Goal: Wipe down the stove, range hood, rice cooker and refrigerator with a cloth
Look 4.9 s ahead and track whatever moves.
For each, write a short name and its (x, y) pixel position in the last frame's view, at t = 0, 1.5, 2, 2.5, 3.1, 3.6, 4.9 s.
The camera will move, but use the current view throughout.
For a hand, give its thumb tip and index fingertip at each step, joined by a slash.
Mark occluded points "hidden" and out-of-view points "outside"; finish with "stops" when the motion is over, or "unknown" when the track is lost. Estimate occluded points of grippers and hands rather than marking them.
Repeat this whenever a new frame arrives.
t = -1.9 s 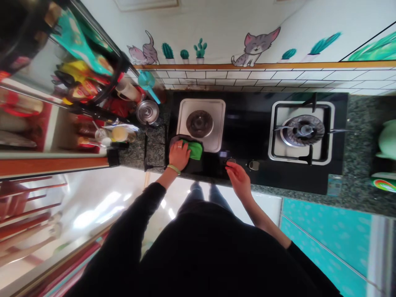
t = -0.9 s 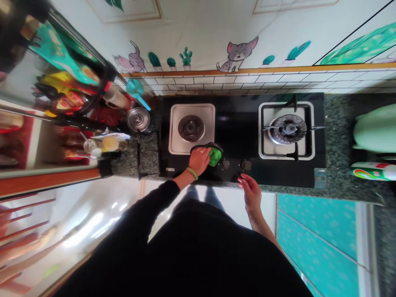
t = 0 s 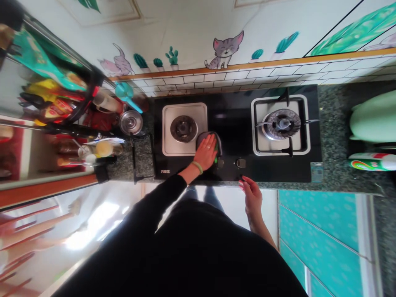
left hand: (215, 150)/(216, 139) (206, 164)/(204, 152) stops
right hand: (243, 181)/(242, 177) (211, 148)/(206, 140) (211, 149)/(208, 140) (208, 150)/(204, 144) (211, 137)/(209, 138) (209, 134)/(208, 137) (210, 129)/(209, 133)

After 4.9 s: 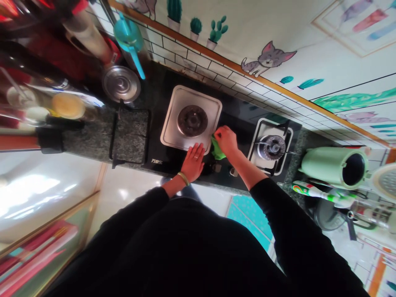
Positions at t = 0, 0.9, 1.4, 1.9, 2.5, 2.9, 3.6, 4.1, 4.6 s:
green and gray cleaning cloth: (218, 148) (219, 135) (221, 130) (222, 125) (220, 145) (222, 136) (204, 153) (217, 139) (225, 102)
left hand: (202, 162)/(205, 149) (202, 162)/(205, 149) (202, 162)/(205, 149) (202, 161)/(205, 149) (201, 162)/(205, 149) (201, 161)/(204, 148) (199, 160)/(199, 144) (193, 157)/(194, 142) (192, 161)/(196, 147)
right hand: (218, 130)/(214, 132) (220, 122)/(217, 124) (220, 119)/(217, 121) (222, 113)/(219, 114) (219, 128)/(215, 129) (224, 135)/(218, 124) (210, 158)/(199, 153) (214, 147)/(217, 132) (215, 108)/(220, 94)

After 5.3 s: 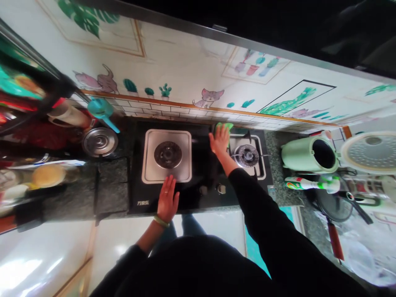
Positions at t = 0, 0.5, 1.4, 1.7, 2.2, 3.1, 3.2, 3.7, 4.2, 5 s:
green and gray cleaning cloth: (222, 133) (223, 131) (205, 170) (188, 193) (158, 195) (170, 201) (165, 198) (144, 170) (140, 183) (214, 198)
black square burner grate: (113, 187) (113, 187) (113, 187) (113, 187) (113, 187) (113, 187) (113, 187) (112, 188) (96, 200) (169, 158)
left hand: (178, 192)/(176, 179) (180, 196)/(179, 181) (202, 180)/(211, 174) (190, 199)/(197, 189) (165, 202)/(164, 187) (113, 223)/(108, 214) (104, 227)/(92, 222) (106, 208)/(110, 214) (83, 230)/(87, 239) (164, 176)/(163, 184)
right hand: (206, 134)/(214, 127) (209, 134)/(219, 126) (254, 213)/(237, 202) (255, 222)/(238, 212) (239, 207)/(225, 201) (154, 217)/(156, 197) (148, 214)/(149, 198) (134, 177)/(133, 162) (130, 191)/(128, 173) (208, 207)/(209, 193)

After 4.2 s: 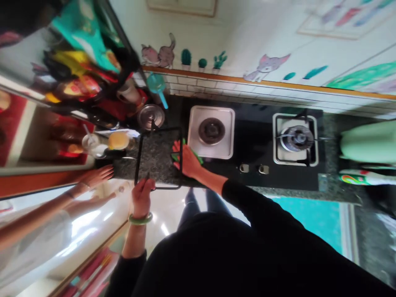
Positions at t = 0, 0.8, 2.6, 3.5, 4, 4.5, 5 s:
green and gray cleaning cloth: (184, 153) (255, 176) (255, 143) (265, 128) (267, 145) (301, 171) (252, 158)
black square burner grate: (159, 158) (214, 131) (213, 128) stops
left hand: (151, 179)/(153, 187) (209, 147)/(208, 155) (191, 171)/(190, 167) (193, 174)/(192, 172) (196, 173)/(196, 172) (186, 173)/(187, 172) (197, 166)/(198, 166)
right hand: (176, 159)/(175, 144) (248, 184)/(251, 170) (246, 141)/(248, 127) (256, 124)/(263, 113) (258, 149)/(256, 137) (302, 172)/(301, 163) (243, 159)/(244, 149)

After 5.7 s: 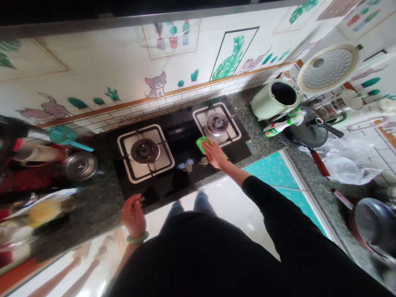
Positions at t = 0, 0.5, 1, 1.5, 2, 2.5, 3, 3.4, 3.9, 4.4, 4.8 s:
green and gray cleaning cloth: (207, 147) (226, 154) (188, 150) (197, 180) (217, 160) (206, 148) (203, 142) (206, 149) (213, 161) (237, 150) (246, 139)
left hand: (137, 200)/(140, 197) (177, 198)/(179, 194) (180, 212)/(181, 208) (184, 205)/(185, 201) (181, 209)/(182, 205) (179, 210)/(180, 207) (179, 211)/(180, 207) (176, 213)/(177, 209) (179, 205)/(179, 202) (182, 198)/(182, 195) (188, 190)/(187, 188)
right hand: (203, 151)/(199, 143) (226, 162)/(219, 155) (192, 156)/(184, 153) (204, 184)/(195, 181) (218, 164)/(211, 158) (208, 154)/(199, 151) (202, 140)/(199, 135) (207, 148)/(203, 145) (212, 158)/(207, 151) (234, 151)/(231, 145) (238, 143)/(238, 134)

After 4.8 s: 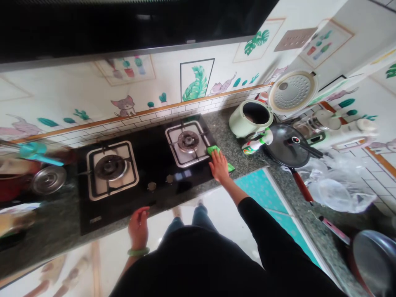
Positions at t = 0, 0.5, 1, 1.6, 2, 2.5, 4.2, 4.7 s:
green and gray cleaning cloth: (218, 158) (226, 158) (191, 157) (135, 197) (140, 199) (149, 226) hidden hidden
left hand: (145, 211)/(148, 209) (166, 202)/(167, 201) (171, 161)/(169, 156) (124, 218)/(112, 200) (143, 202)/(121, 196) (137, 222)/(140, 218) (119, 163)/(65, 134) unknown
right hand: (210, 162)/(212, 152) (224, 143)/(218, 147) (189, 137)/(181, 145) (127, 176)/(141, 170) (80, 184)/(101, 179) (137, 173)/(124, 186) unknown

